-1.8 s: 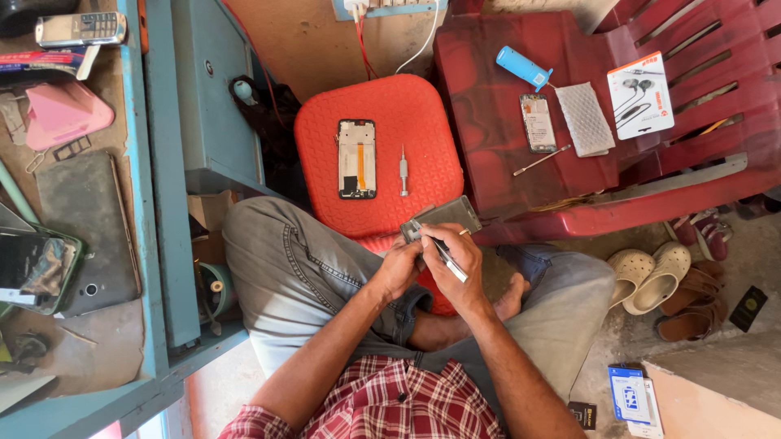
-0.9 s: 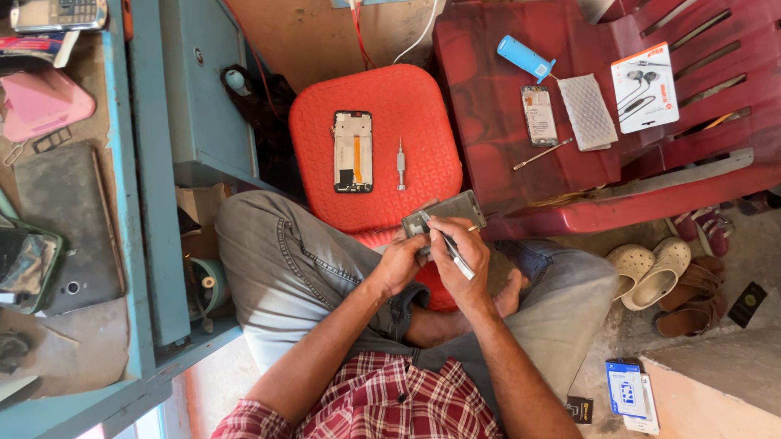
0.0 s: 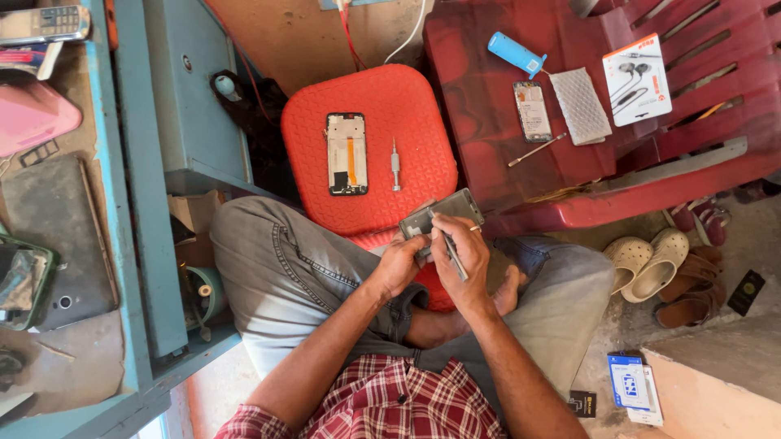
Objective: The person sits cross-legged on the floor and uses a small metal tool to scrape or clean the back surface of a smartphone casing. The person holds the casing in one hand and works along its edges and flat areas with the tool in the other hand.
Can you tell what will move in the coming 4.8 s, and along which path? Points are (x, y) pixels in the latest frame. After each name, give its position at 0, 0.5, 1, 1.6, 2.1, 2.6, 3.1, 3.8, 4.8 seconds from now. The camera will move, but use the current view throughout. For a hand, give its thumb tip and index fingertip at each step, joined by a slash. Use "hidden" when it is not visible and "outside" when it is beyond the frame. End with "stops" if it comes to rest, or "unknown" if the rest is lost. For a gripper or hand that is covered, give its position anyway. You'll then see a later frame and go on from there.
dark gray smartphone casing: (441, 218) (451, 214) (458, 215) (453, 216) stops
small silver scraping tool: (450, 249) (445, 255) (449, 262) (467, 254) (484, 249) (478, 248) (483, 244) (483, 247) (475, 249)
right hand: (435, 231)/(438, 218) (431, 235)/(436, 223) (431, 237)/(434, 228) (450, 234)/(454, 221) (470, 229)/(472, 216) (462, 228)/(465, 216) (467, 224)/(468, 212) (466, 224)/(472, 213) (459, 227)/(463, 218)

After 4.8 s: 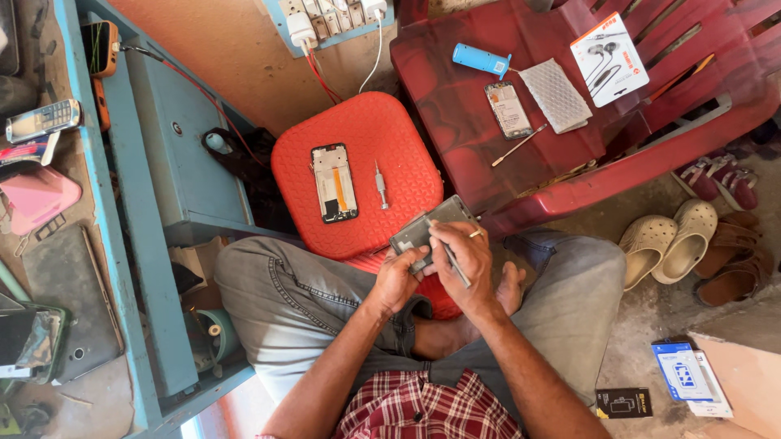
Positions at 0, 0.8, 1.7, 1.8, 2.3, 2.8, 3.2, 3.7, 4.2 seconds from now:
small silver scraping tool: (451, 257) (474, 247) (480, 247) (480, 248) (477, 248) (463, 252) (466, 252) (449, 260) (434, 272)
right hand: (433, 239)/(434, 229) (455, 228)/(457, 216) (465, 225)/(467, 213) (464, 225)/(467, 213) (460, 227)/(460, 216) (445, 233)/(445, 222) (447, 230)/(447, 221) (430, 241)/(429, 229) (416, 250)/(415, 239)

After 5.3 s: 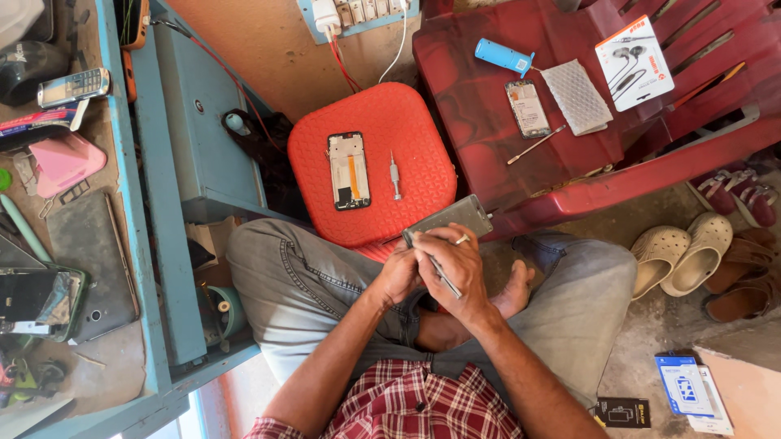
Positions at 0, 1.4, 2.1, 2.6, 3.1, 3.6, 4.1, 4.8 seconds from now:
small silver scraping tool: (441, 272) (439, 268) (448, 264) (444, 263) stops
left hand: (428, 246)/(435, 241) (426, 243)/(432, 237) (425, 239)/(436, 239) (432, 246)/(439, 237) (429, 245)/(436, 238) (418, 238)/(433, 239) (422, 237)/(429, 209) (424, 238)/(422, 210)

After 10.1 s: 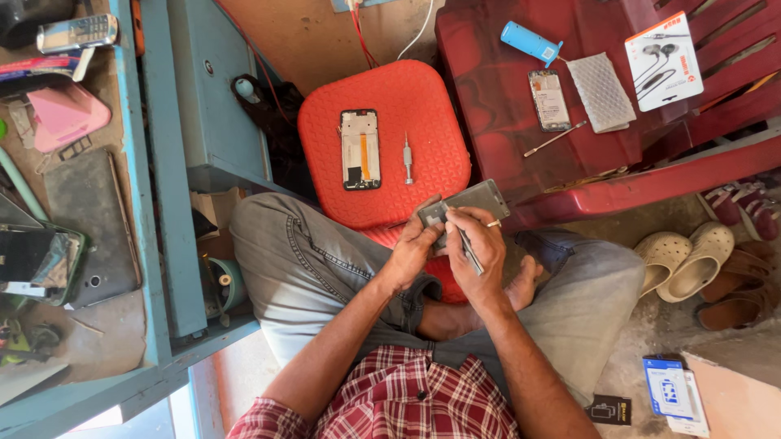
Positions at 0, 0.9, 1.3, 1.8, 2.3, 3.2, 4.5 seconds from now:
dark gray smartphone casing: (464, 209) (464, 207) (465, 210) (460, 213) (461, 213) (473, 241) (453, 239)
small silver scraping tool: (467, 248) (458, 249) (460, 250) (477, 241) (470, 245) (512, 227) (481, 242)
left hand: (435, 229)/(435, 201) (436, 226)/(438, 195) (435, 226)/(439, 199) (436, 226)/(439, 200) (436, 226)/(437, 198) (440, 221)/(459, 218) (438, 216)/(446, 221)
right hand: (450, 223)/(451, 211) (437, 230)/(439, 219) (440, 227)/(442, 216) (459, 221)/(458, 208) (450, 223)/(449, 213) (498, 204)/(505, 193) (463, 218)/(466, 203)

